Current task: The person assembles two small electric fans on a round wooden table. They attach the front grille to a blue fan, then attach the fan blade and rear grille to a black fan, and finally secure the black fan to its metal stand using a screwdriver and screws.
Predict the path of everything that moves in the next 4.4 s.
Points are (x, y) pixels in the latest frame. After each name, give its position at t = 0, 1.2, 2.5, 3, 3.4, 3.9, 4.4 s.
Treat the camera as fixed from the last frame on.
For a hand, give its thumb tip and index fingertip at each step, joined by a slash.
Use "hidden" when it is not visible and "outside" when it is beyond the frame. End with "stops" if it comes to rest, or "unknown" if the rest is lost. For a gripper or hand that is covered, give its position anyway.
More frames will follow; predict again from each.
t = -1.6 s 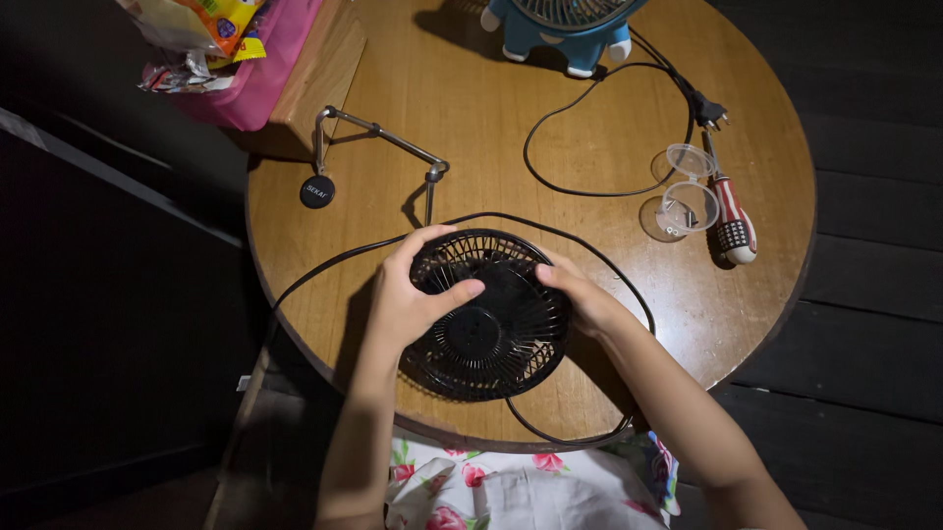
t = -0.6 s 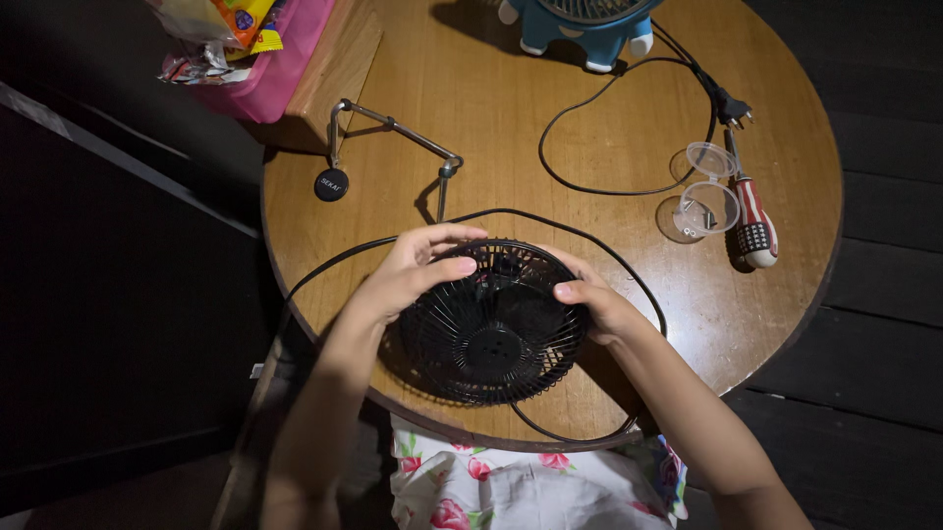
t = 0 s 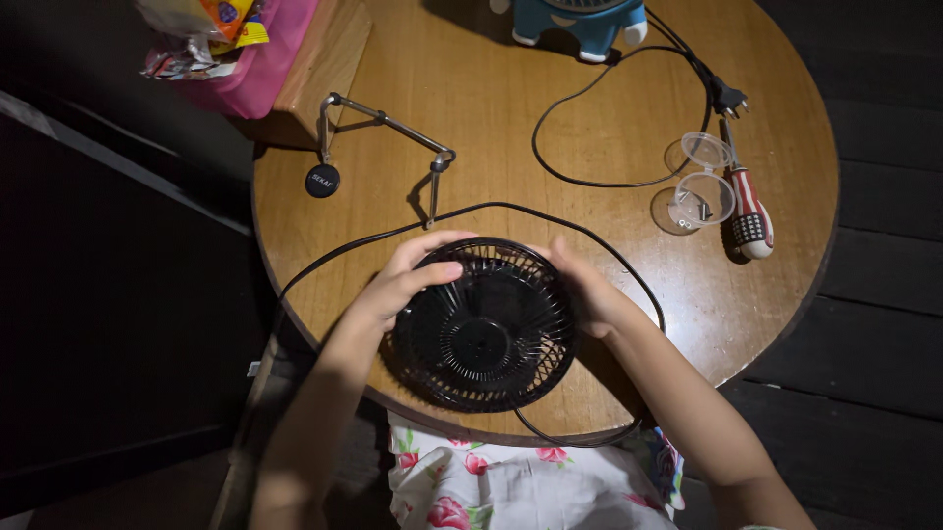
small black fan head: (483, 324) (486, 323) (512, 329) (514, 335) (521, 323) (517, 320) (533, 312)
left hand: (458, 271)/(476, 242) (429, 306)/(433, 255) (484, 336)/(476, 266) (488, 356)/(483, 278) (523, 369)/(517, 281) (515, 354)/(506, 279) (492, 329)/(491, 244)
right hand: (555, 237)/(501, 250) (549, 273)/(513, 253) (566, 323)/(510, 263) (571, 383)/(524, 258) (548, 375)/(539, 263) (534, 368)/(520, 273) (574, 334)/(569, 254)

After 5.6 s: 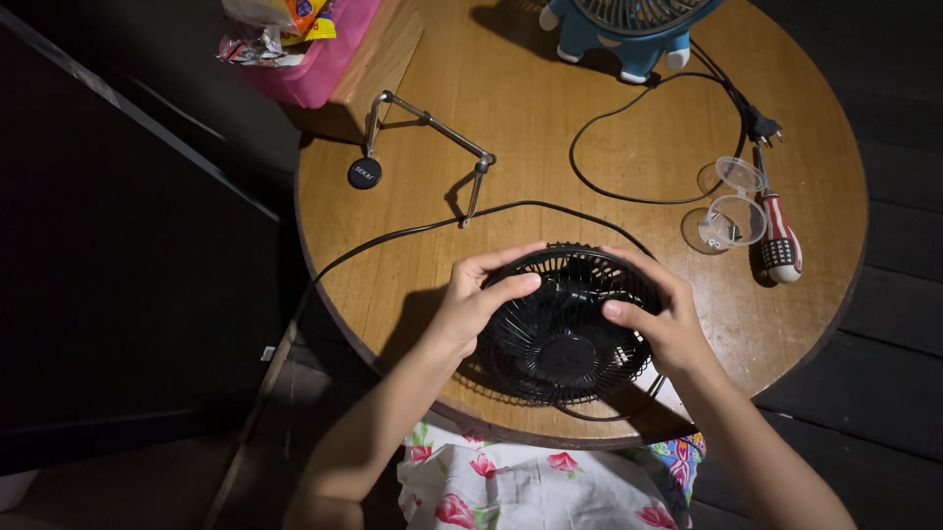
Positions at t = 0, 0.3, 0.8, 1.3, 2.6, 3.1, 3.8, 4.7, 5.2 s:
small black fan head: (567, 322) (571, 317) (557, 322) (507, 289) (518, 304) (514, 300) (580, 249) stops
bent metal fan stand: (443, 130) (443, 130) (443, 130) (443, 130) (443, 130) (443, 130) (443, 130) (450, 268) (513, 422)
left hand: (536, 283)/(545, 250) (542, 281)/(549, 244) (539, 302)/(537, 244) (455, 263)/(449, 237) (462, 297)/(445, 255) (460, 284)/(445, 251) (509, 200)/(496, 165) (376, 215)/(354, 172) (498, 329)/(496, 264)
right hand: (606, 312)/(602, 254) (578, 297)/(568, 231) (561, 274)/(551, 241) (576, 330)/(569, 279) (578, 272)/(557, 243) (629, 237)/(559, 249) (595, 261)/(600, 233) (600, 256)/(608, 226) (606, 403)/(554, 366)

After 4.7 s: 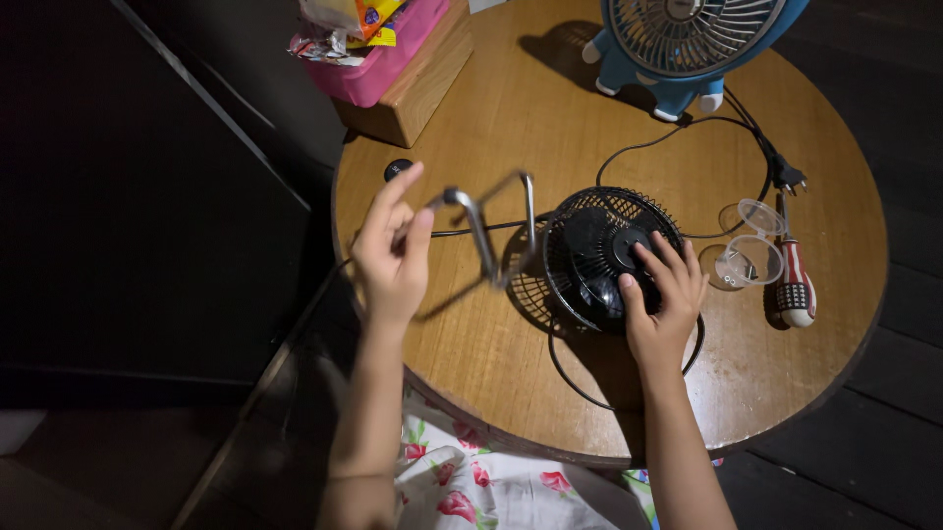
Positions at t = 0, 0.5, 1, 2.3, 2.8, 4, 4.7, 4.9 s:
small black fan head: (611, 261) (615, 260) (615, 260) (607, 263) (615, 241) (584, 244) (558, 269) (555, 272)
bent metal fan stand: (491, 265) (531, 417) (619, 389) (549, 395) (524, 375) (443, 336) (458, 320) (462, 319)
left hand: (428, 209)/(416, 168) (530, 325)/(535, 265) (560, 266)/(549, 221) (500, 347)/(514, 352) (431, 308)/(490, 330) (461, 178)/(480, 236) (487, 178)/(481, 238) (485, 175)/(477, 236)
right hand: (625, 277)/(636, 251) (621, 413)/(571, 375) (634, 417)/(631, 391) (646, 232)/(654, 219) (658, 226)/(685, 179) (656, 239)/(621, 230) (623, 254)/(595, 251) (619, 254)/(590, 254)

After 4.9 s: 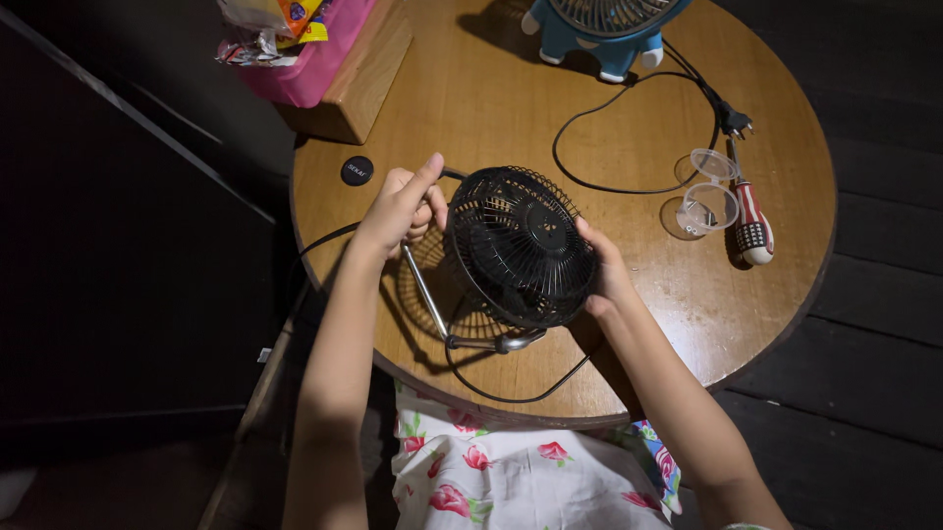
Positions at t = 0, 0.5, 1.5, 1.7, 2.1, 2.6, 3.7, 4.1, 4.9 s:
small black fan head: (522, 247) (521, 249) (509, 259) (510, 271) (519, 277) (516, 283) (544, 263) (548, 265) (542, 274)
bent metal fan stand: (430, 306) (428, 306) (422, 277) (426, 233) (430, 251) (454, 240) (488, 150) (523, 162) (517, 168)
left hand: (432, 159)/(436, 221) (427, 159)/(432, 220) (433, 195)/(434, 212) (435, 225)/(439, 219) (417, 263)/(444, 242) (444, 236)/(487, 208) (545, 295)/(542, 182) (563, 267)/(559, 190) (541, 278)/(542, 218)
right hand: (581, 220)/(554, 225) (584, 222)/(555, 227) (573, 272)/(570, 206) (567, 298)/(577, 223) (572, 322)/(603, 255) (566, 331)/(599, 234) (549, 320)/(611, 272) (540, 327)/(627, 269) (532, 335)/(605, 285)

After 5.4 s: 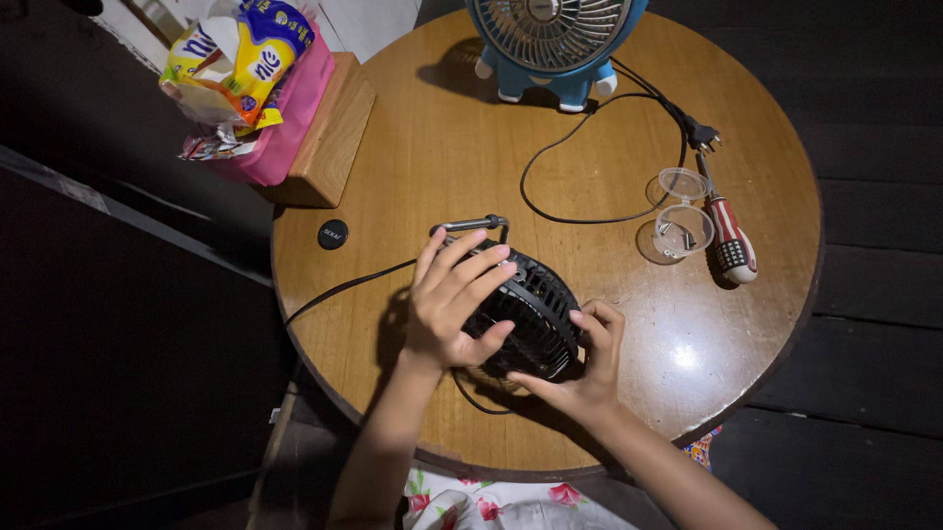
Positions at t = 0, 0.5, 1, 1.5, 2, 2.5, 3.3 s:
left hand: (512, 319)/(507, 266) (531, 343)/(503, 265) (526, 340)/(503, 260) (524, 334)/(502, 264) (533, 328)/(512, 257) (519, 336)/(500, 265) (521, 359)/(506, 291)
right hand: (513, 374)/(577, 312) (512, 380)/(575, 324) (510, 379)/(574, 323) (532, 396)/(585, 324) (699, 226)/(687, 223) (688, 224)/(698, 214) (667, 234)/(657, 229)

